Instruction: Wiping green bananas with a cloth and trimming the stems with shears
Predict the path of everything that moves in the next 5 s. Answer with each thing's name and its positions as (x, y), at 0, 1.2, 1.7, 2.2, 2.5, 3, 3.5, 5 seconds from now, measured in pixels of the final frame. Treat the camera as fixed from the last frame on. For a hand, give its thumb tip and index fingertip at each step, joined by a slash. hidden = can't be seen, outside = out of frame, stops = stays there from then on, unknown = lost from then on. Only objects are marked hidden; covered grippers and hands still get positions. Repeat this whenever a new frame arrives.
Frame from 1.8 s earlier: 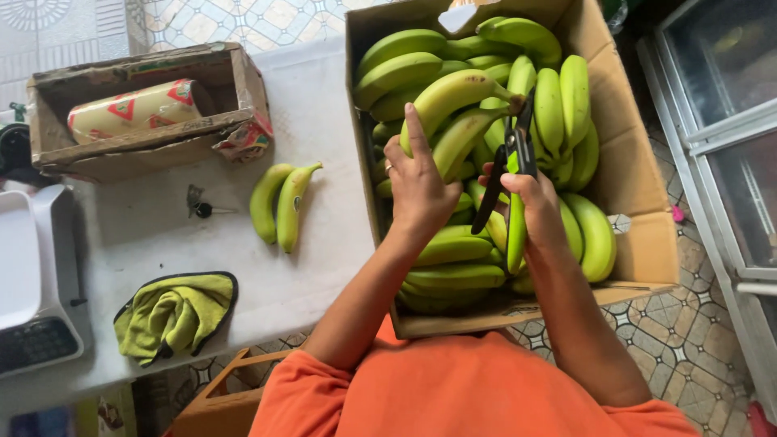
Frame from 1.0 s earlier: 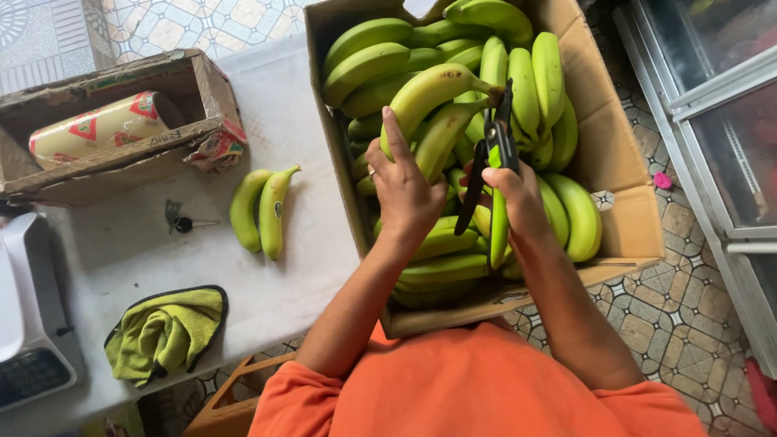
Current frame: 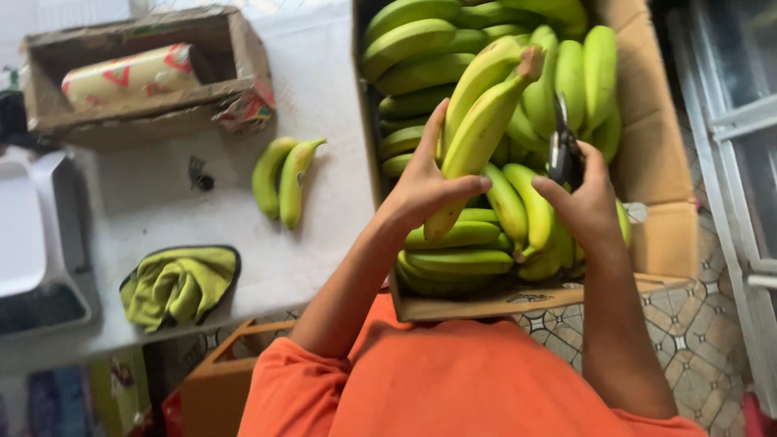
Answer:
green and black shears: (561, 155) (527, 184) (527, 187) (548, 181) (632, 195) (673, 196) (672, 194) (660, 173)
pair of yellow-green bananas: (480, 121) (331, 184) (331, 184) (336, 192) stops
green banana bunch with sticker: (568, 83) (568, 83) (568, 83) (568, 83) (568, 83) (556, 92) (557, 93) (569, 184)
left hand: (490, 182)/(445, 95) (359, 211)/(306, 195) (359, 203)/(305, 189) (484, 136)/(497, 101) (512, 135)/(578, 117) (534, 125)/(595, 112) (567, 127)/(606, 123) (536, 133)/(542, 142)
right hand: (535, 181)/(578, 144) (504, 210)/(546, 161) (505, 211)/(544, 160) (527, 201)/(565, 159) (629, 191)/(628, 165) (687, 192)/(673, 159) (677, 193)/(665, 167) (675, 172)/(617, 160)

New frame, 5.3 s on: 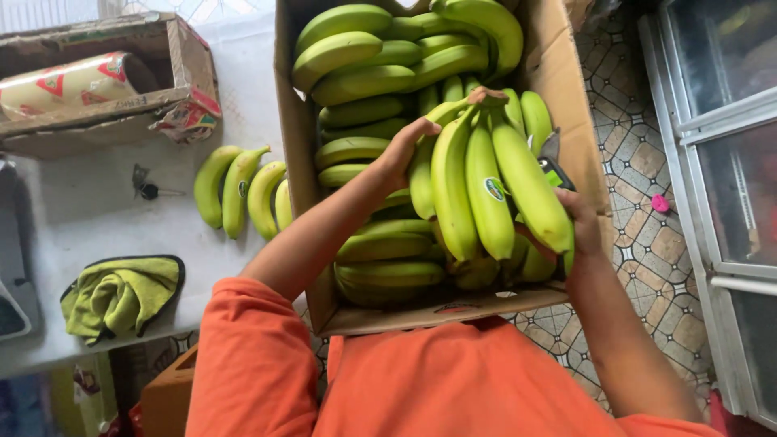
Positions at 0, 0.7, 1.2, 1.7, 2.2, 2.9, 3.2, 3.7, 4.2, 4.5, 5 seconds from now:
green and black shears: (555, 180) (550, 169) (533, 164) (417, 169) (393, 156) (398, 154) (410, 123) (431, 111) (420, 108) (426, 100) (447, 85)
green banana bunch with sticker: (483, 176) (472, 161) (463, 162) (446, 165) (443, 169) (437, 168) (441, 165) stops
left hand: (456, 121)/(460, 135) (463, 127)/(450, 89) (456, 120)/(444, 92) (455, 119)/(449, 91) (445, 124)/(447, 93) (445, 126)/(445, 97) (448, 125)/(448, 96) (450, 127)/(446, 94) (448, 129)/(443, 91) (448, 131)/(438, 93) (447, 136)/(439, 90)
right hand: (556, 191)/(533, 189) (543, 164)/(527, 152) (553, 173)/(583, 138) (509, 179)/(473, 169) (496, 154)/(466, 154) (500, 150)/(466, 145) (507, 135)/(469, 142) (517, 146)/(478, 143) (494, 134)/(475, 149) (494, 140)/(476, 151) (491, 137)/(491, 149)

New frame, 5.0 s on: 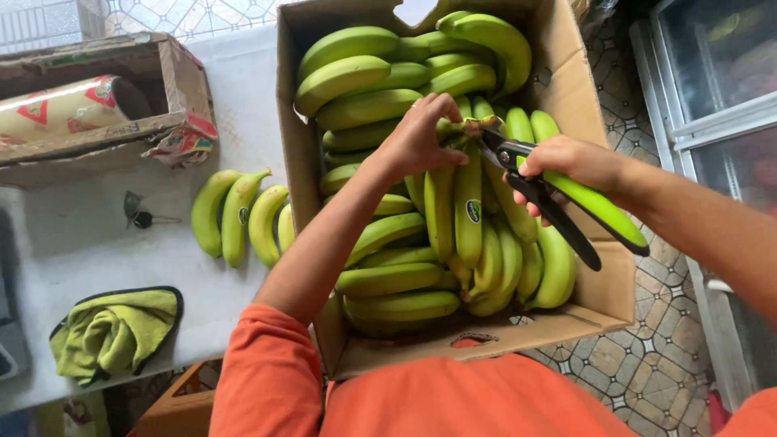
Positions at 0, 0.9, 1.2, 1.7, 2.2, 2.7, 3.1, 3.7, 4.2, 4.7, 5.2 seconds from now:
green and black shears: (540, 176) (571, 176) (553, 179) (576, 215) (576, 215) (576, 215) (545, 185) (603, 234) (545, 254) (496, 249) (487, 240)
green banana bunch with sticker: (467, 194) (478, 188) (479, 191) (476, 195) (475, 191) (490, 189) stops
pair of green bananas: hidden hidden hidden hidden hidden (403, 165) (414, 154) (438, 186) (425, 175) (419, 173) (416, 173)
left hand: (468, 164)/(459, 118) (466, 168)/(446, 116) (464, 182)/(441, 113) (463, 172)/(451, 110) (472, 172)/(460, 108) (422, 132)/(468, 97) (421, 100)/(456, 92) (478, 149)/(462, 105) (461, 154)/(435, 89) (459, 160)/(434, 95) (454, 158)/(428, 92)
right hand: (520, 171)/(518, 181) (531, 181)/(549, 150) (518, 173)/(548, 149) (481, 153)/(519, 93) (470, 131)/(482, 99) (479, 145)/(511, 93) (509, 193)/(548, 158) (585, 220)/(546, 161) (529, 250)/(505, 183) (493, 226)/(480, 165) (488, 221)/(478, 162)

